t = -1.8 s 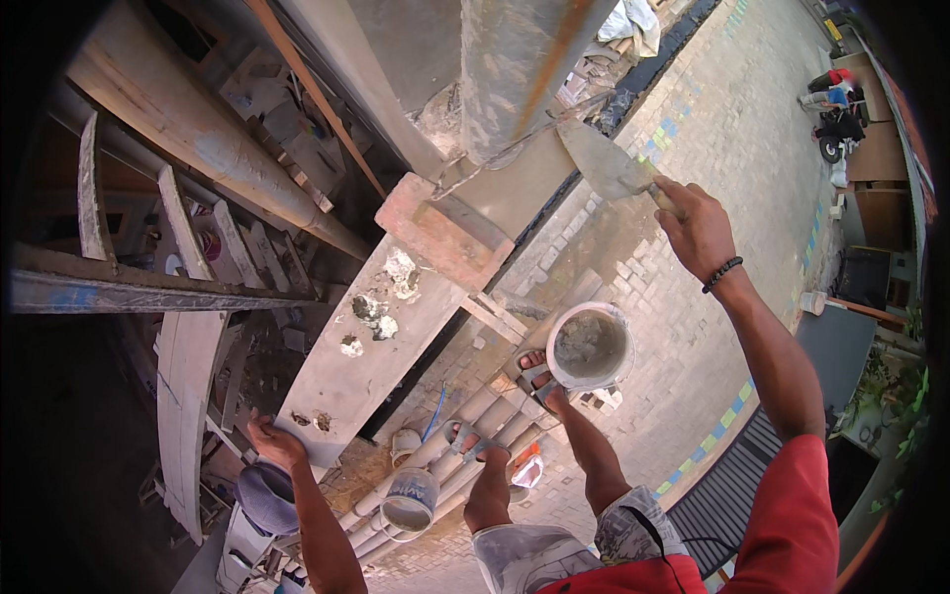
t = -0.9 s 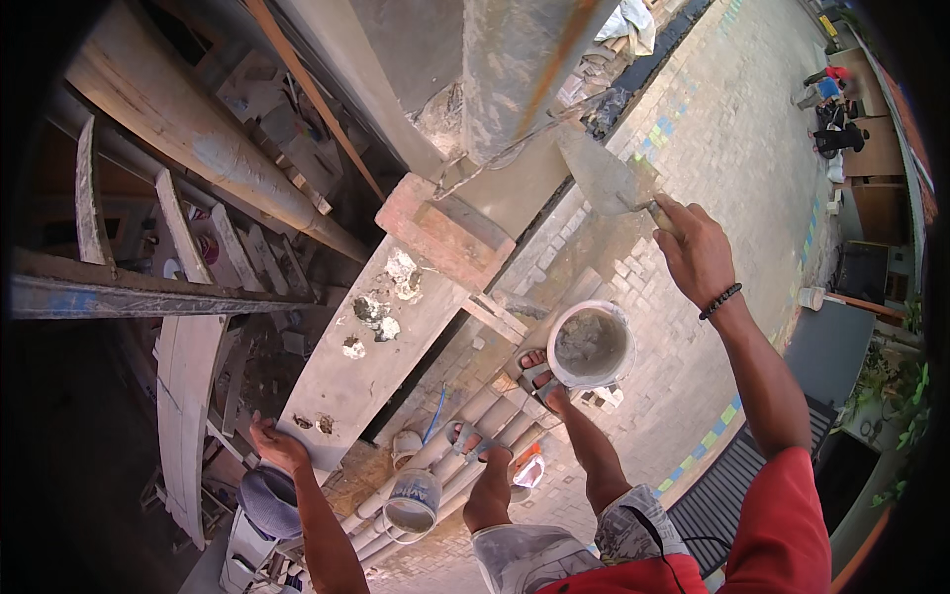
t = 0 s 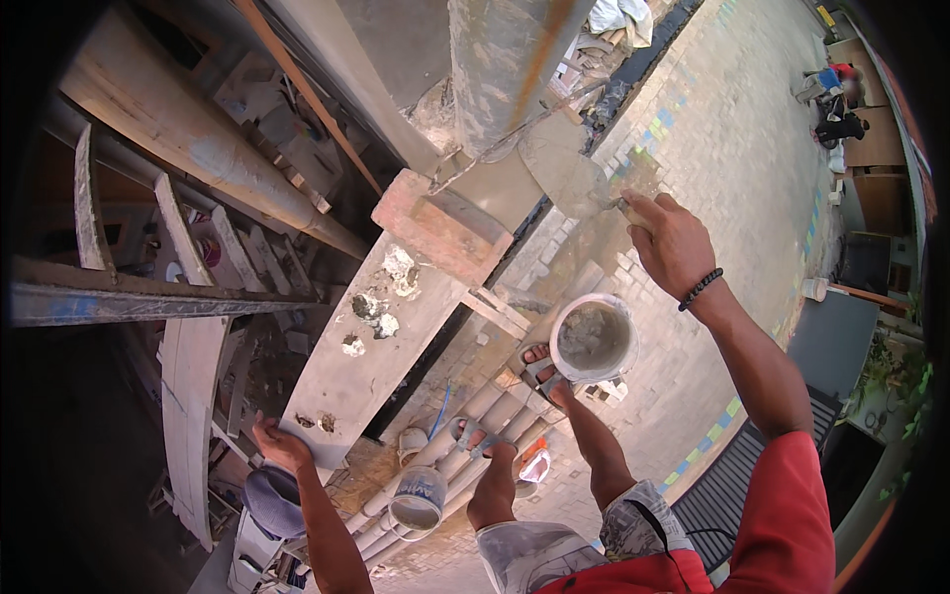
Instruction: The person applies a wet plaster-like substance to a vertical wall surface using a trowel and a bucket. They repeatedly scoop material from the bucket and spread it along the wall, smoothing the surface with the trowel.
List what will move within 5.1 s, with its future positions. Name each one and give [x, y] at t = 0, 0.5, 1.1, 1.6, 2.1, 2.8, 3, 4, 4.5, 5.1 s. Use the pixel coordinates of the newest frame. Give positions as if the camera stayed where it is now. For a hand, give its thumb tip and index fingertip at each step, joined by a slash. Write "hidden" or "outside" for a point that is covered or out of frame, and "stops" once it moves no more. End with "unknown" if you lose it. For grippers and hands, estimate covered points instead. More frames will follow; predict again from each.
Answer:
metal trowel with wooden handle: [576, 183] [636, 161] [620, 144] [627, 148] [584, 161] [573, 202] [593, 168] [592, 168] [590, 184] [575, 204]
right hand: [643, 232]/[630, 201] [694, 180]/[676, 176] [678, 149]/[660, 152] [689, 153]/[671, 153] [647, 203]/[640, 176] [639, 245]/[634, 213] [648, 226]/[642, 193] [643, 221]/[641, 191] [649, 245]/[643, 211] [649, 248]/[639, 216]

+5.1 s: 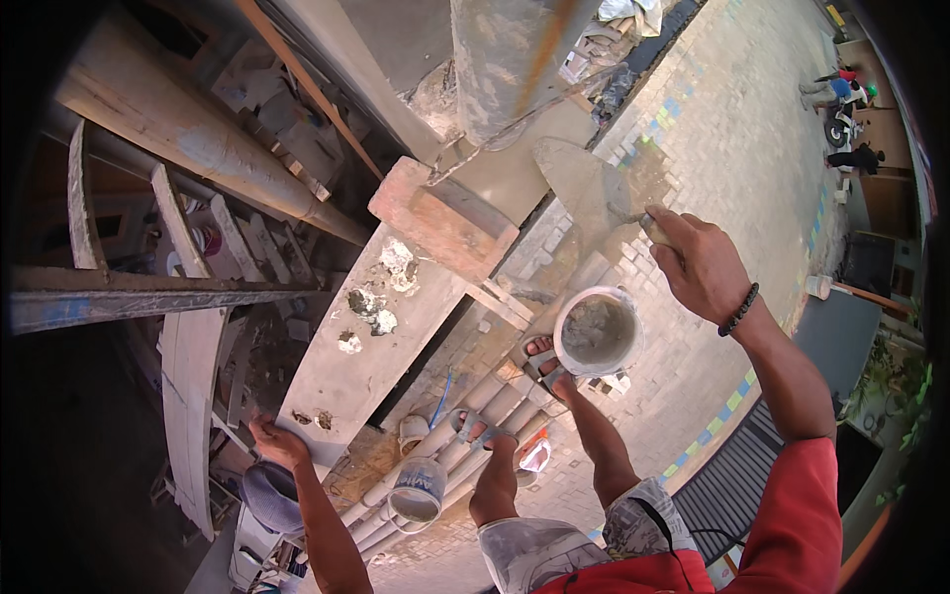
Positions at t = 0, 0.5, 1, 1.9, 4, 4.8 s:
metal trowel with wooden handle: [591, 195] [591, 200] [601, 188] [608, 184] [584, 139] [602, 152]
right hand: [667, 244]/[658, 209] [662, 253]/[654, 218] [665, 248]/[660, 214] [667, 252]/[665, 218] [632, 193]/[635, 165] [654, 216]/[651, 186]

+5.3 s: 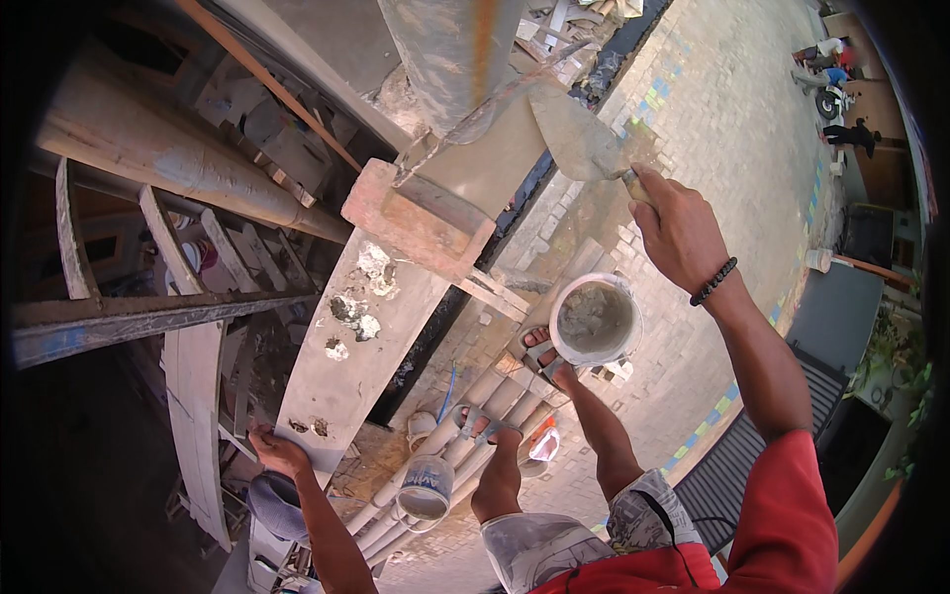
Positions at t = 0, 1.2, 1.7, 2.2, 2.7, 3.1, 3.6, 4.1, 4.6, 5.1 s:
metal trowel with wooden handle: [585, 146] [607, 203] [539, 199] [527, 194] [572, 238] [554, 240] [512, 220] [517, 218] [647, 299] [603, 341]
right hand: [642, 210]/[638, 177] [642, 270]/[636, 241] [557, 256]/[552, 231] [529, 263]/[528, 236] [587, 302]/[564, 282] [563, 273]/[557, 248] [527, 278]/[526, 255] [534, 278]/[532, 257] [668, 351]/[676, 334] [631, 366]/[634, 357]

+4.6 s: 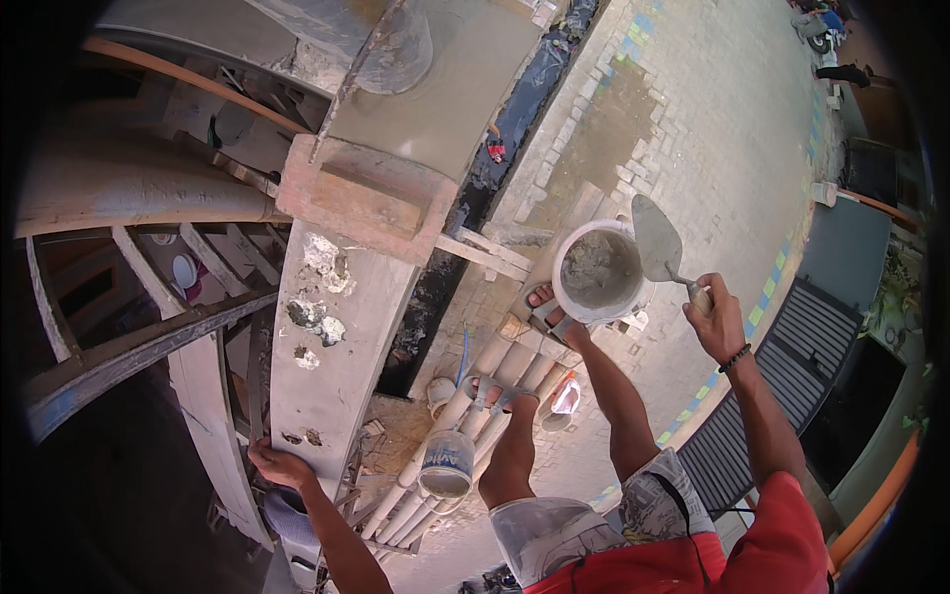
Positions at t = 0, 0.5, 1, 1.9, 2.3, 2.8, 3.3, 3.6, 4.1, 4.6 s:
metal trowel with wooden handle: [661, 249] [615, 295] [614, 292] [595, 287] [656, 246] outside outside outside outside hidden
right hand: [689, 308]/[697, 288] [647, 321]/[650, 311] [643, 301]/[647, 298] [630, 298]/[623, 289] [676, 291]/[678, 270] [721, 7]/outside outside outside outside outside

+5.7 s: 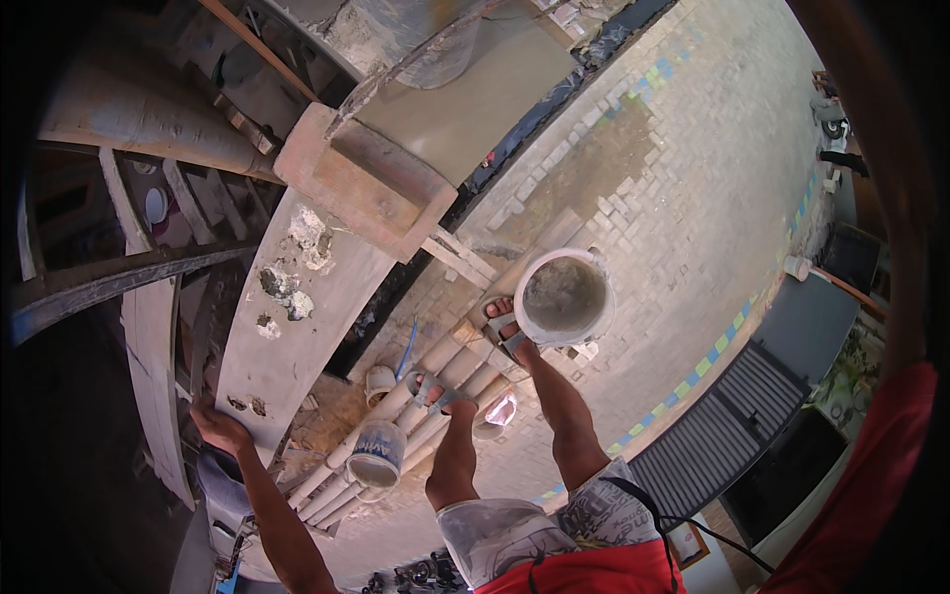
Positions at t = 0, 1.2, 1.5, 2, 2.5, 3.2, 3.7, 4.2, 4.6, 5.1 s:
metal trowel with wooden handle: hidden [505, 6] [500, 8] [492, 13] [507, 4] [488, 2] outside [504, 8] outside [706, 125]
right hand: outside [700, 99]/[694, 77] [697, 98]/[691, 77] [706, 104]/[699, 85] [712, 120]/[708, 103] [705, 135]/[700, 121] [707, 124]/[703, 112] [706, 31]/[702, 26] outside [743, 195]/[747, 188]

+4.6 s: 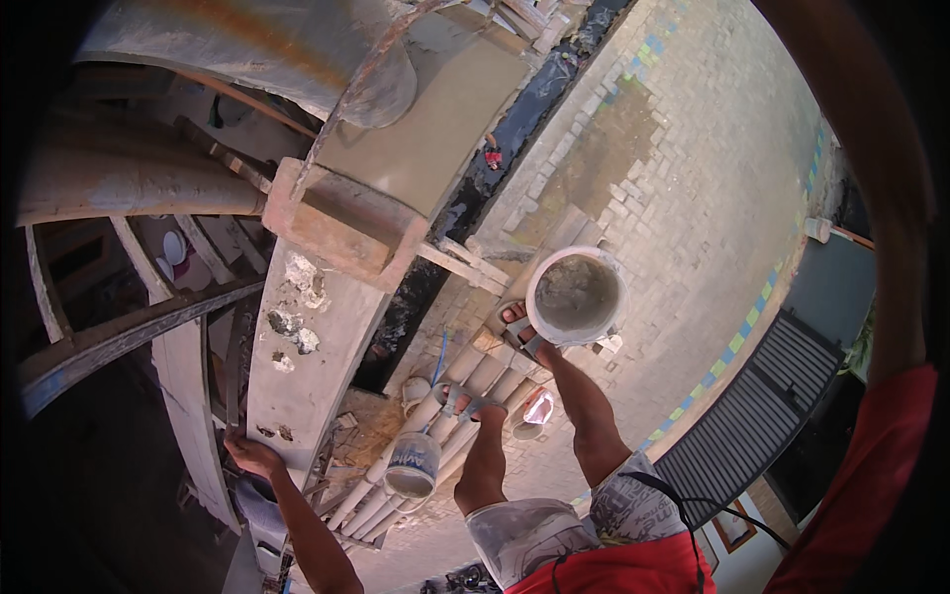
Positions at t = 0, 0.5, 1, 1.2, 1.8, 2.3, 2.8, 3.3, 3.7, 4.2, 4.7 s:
metal trowel with wooden handle: [439, 4] [675, 106] [505, 98] [497, 90] [510, 92] [503, 99] [499, 74] [521, 119] [491, 78] [522, 120] [514, 123]
right hand: outside [725, 177]/[731, 166] [548, 173]/[581, 177] [527, 160]/[561, 167] [558, 158]/[587, 162] [564, 156]/[588, 166] [555, 146]/[574, 151] [588, 189]/[610, 190] [547, 142]/[572, 146] [582, 186]/[599, 187] [574, 193]/[595, 193]

